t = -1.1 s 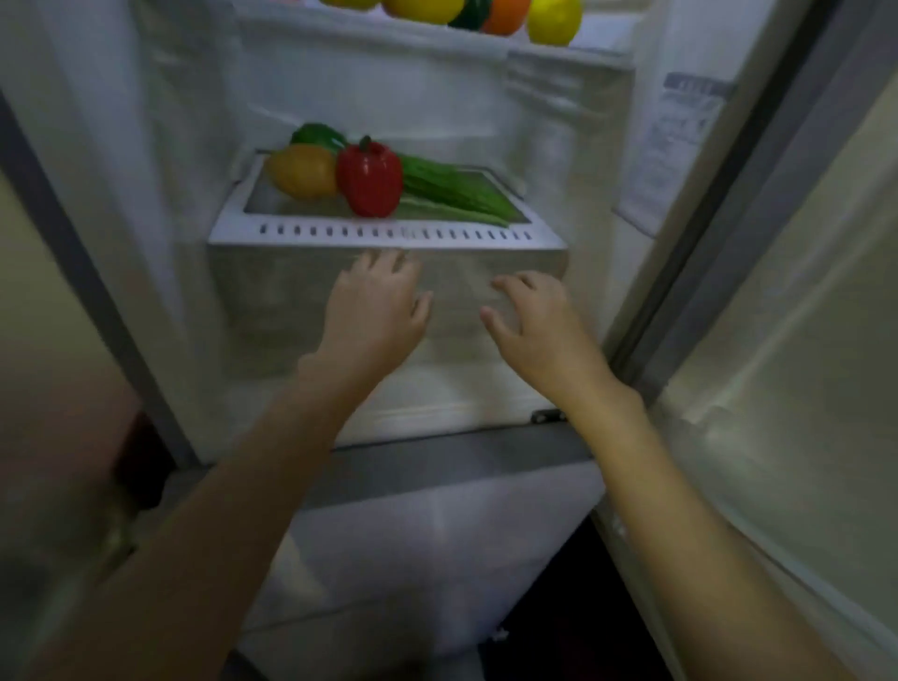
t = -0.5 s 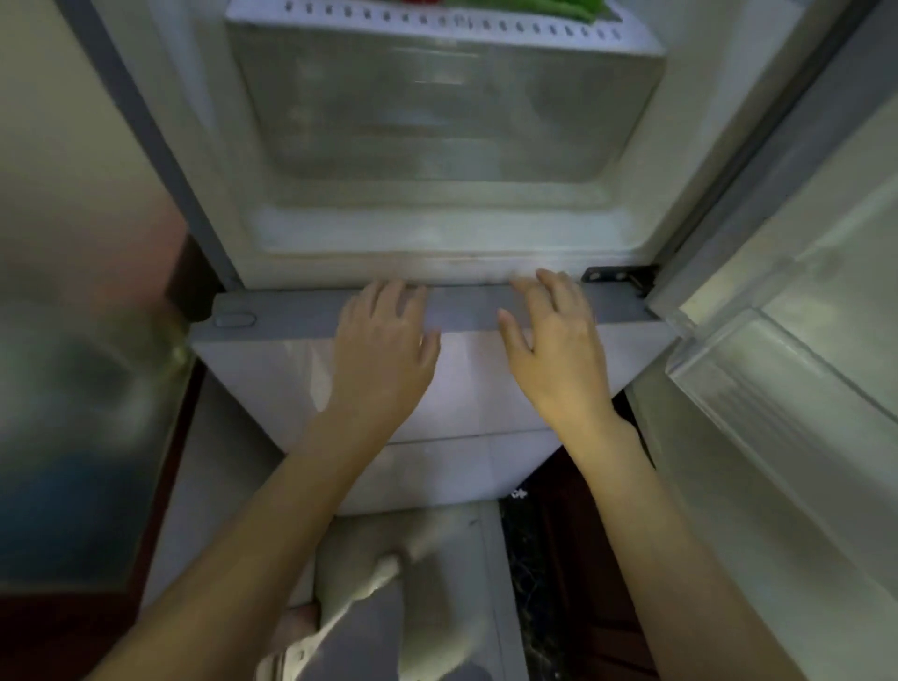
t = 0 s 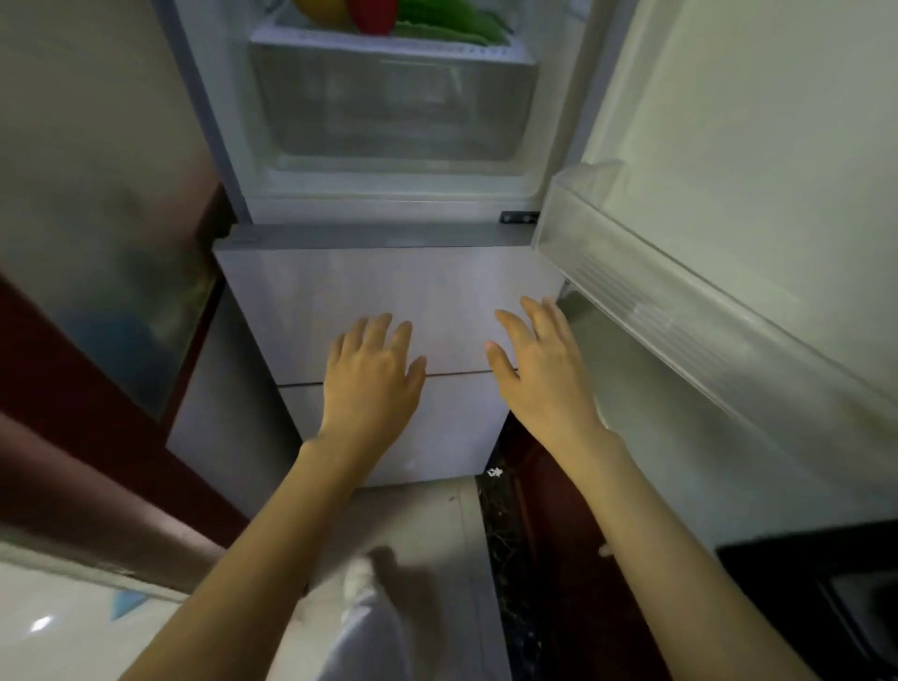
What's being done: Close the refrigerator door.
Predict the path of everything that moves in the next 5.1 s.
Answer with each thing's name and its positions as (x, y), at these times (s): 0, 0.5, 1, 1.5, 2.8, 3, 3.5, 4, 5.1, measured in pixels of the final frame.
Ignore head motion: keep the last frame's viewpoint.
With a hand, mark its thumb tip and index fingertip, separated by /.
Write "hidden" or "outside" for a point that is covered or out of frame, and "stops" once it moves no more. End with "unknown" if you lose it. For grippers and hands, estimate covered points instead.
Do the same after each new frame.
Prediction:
white upper refrigerator door: (744, 211) (744, 211) (744, 211) (744, 211) (782, 52) (711, 60) outside outside (427, 6)
left hand: (415, 362)/(399, 329) (410, 418)/(394, 369) (412, 532)/(394, 446) (691, 600)/(644, 461) (730, 651)/(735, 576) (631, 662)/(618, 586) (221, 678)/(169, 597) (67, 540)/(9, 458) (172, 240)/(155, 194)
right hand: (492, 343)/(504, 314) (564, 420)/(581, 373) (716, 637)/(753, 569) outside outside outside (504, 544)/(633, 427) (141, 317)/(105, 149) (202, 137)/(146, 27)

